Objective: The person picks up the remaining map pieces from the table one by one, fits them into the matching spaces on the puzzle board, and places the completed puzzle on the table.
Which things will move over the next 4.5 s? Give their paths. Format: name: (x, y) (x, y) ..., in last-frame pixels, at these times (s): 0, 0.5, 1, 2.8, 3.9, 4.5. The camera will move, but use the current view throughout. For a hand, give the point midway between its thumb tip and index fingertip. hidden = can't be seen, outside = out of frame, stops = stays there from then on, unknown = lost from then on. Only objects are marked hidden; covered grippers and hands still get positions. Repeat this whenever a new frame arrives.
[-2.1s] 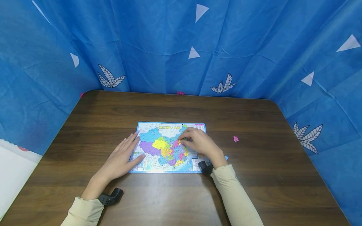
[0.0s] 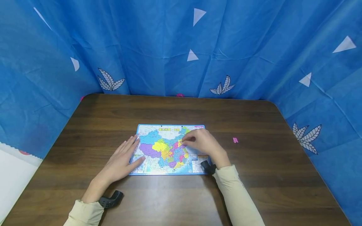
right hand: (182, 144) (189, 142) (196, 140) (222, 131) (232, 137) (232, 141)

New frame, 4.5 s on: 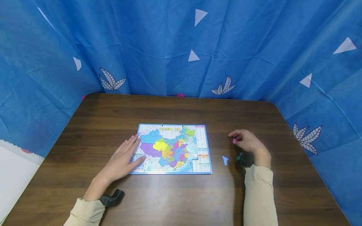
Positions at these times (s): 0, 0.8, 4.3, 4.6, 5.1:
small pink map piece: (235, 141) (230, 141) (217, 135) (215, 135) (209, 135)
right hand: (232, 141) (230, 142) (217, 136) (215, 135) (209, 136)

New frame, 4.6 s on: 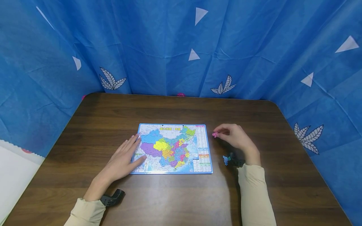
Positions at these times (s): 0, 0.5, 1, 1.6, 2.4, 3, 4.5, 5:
small pink map piece: (215, 134) (210, 135) (204, 136) (199, 137) (189, 139) (186, 139) stops
right hand: (216, 135) (210, 136) (204, 137) (197, 137) (187, 140) (185, 140) (182, 144) (182, 143)

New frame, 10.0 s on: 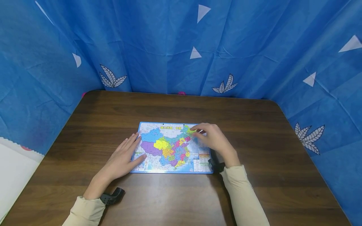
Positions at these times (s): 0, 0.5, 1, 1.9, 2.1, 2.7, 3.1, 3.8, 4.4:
right hand: (192, 134) (199, 133) (207, 138) (220, 148) (222, 151) (224, 158) stops

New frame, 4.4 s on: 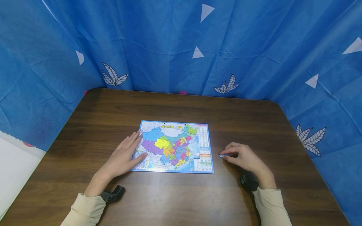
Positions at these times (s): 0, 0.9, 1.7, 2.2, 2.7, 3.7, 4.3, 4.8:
small blue map piece: (223, 156) (224, 152) (224, 148) (222, 143) (220, 140) (210, 133) (202, 131) (197, 132)
right hand: (223, 159) (225, 156) (225, 151) (225, 147) (222, 142) (211, 136) (202, 134) (197, 134)

